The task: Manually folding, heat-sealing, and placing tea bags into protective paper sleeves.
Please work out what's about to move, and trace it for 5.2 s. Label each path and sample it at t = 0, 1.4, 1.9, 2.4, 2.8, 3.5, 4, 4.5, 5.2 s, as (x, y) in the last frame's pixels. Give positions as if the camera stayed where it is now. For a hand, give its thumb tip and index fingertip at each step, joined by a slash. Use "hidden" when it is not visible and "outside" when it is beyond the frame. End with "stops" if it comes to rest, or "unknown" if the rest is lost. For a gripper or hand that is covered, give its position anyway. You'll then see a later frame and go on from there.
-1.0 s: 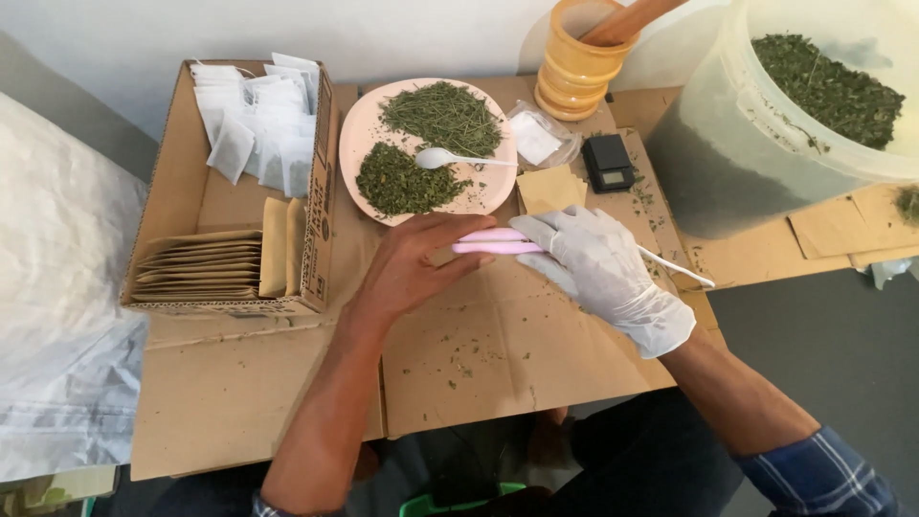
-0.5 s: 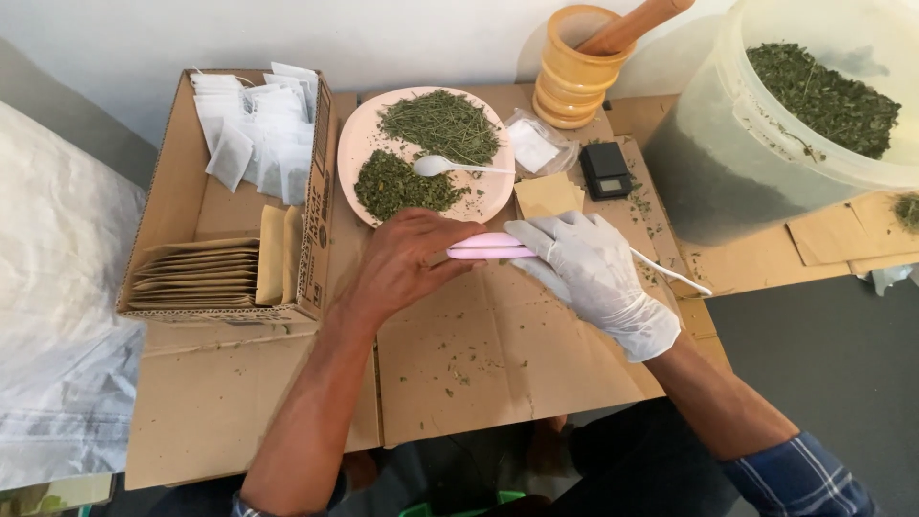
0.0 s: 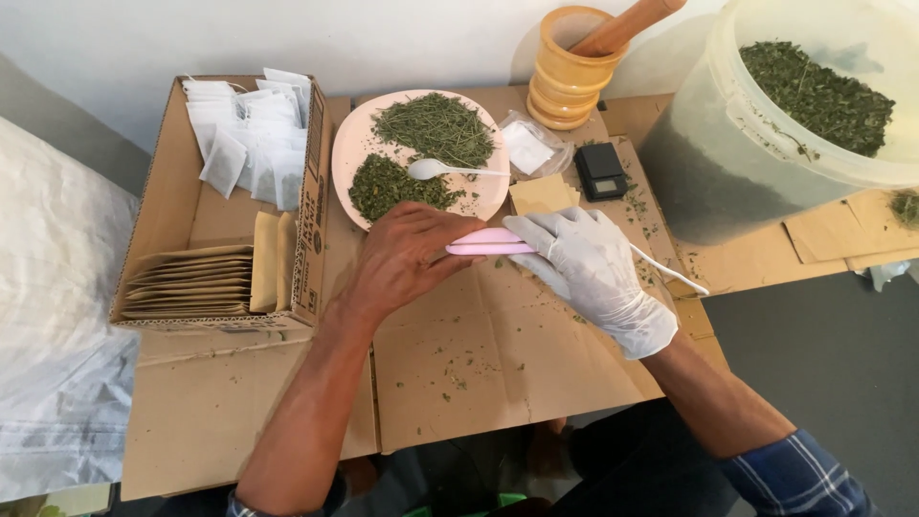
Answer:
pink heat-sealing iron: (523, 243) (526, 248) (533, 247) (535, 244) (531, 242) (590, 219) (638, 228) (626, 244) (626, 243)
brown paper sleeve: hidden hidden hidden (495, 272) (493, 271) (480, 257) (427, 249) (176, 215) (251, 231)
left hand: (474, 256)/(487, 225) (481, 261)/(489, 231) (480, 270)/(482, 213) (478, 263)/(484, 241) (464, 256)/(481, 240) (453, 249)/(469, 265) (392, 251)/(409, 237) (140, 210)/(127, 236) (232, 222)/(216, 210)
right hand: (518, 256)/(510, 227) (521, 261)/(513, 230) (527, 264)/(520, 230) (531, 258)/(522, 223) (527, 255)/(518, 221) (573, 242)/(588, 177) (624, 244)/(641, 212) (615, 258)/(636, 229) (613, 258)/(632, 233)

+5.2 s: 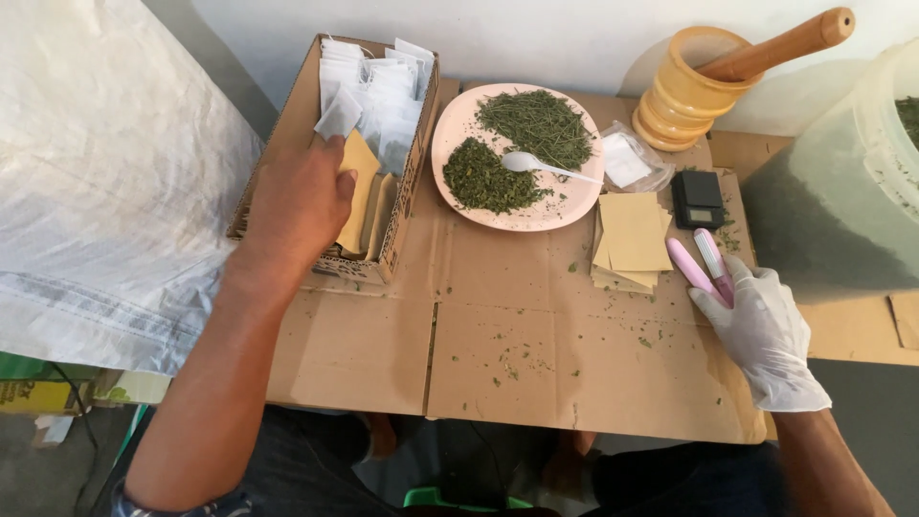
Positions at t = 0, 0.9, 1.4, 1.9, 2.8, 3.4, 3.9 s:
brown paper sleeve: (355, 187) (360, 211) stops
white tea bag: (339, 116) (339, 116) (339, 116) (339, 116) (345, 109) (344, 100) (343, 93)
left hand: (347, 173)/(335, 159) (369, 189)/(363, 155) (514, 257)/(502, 270) (498, 265)/(493, 266) (350, 92)/(341, 79) (334, 133)/(334, 125) (328, 72)/(328, 68)
right hand: (696, 289)/(722, 269) (706, 272)/(733, 239) (546, 288)/(541, 271) (518, 274)/(517, 261) stops

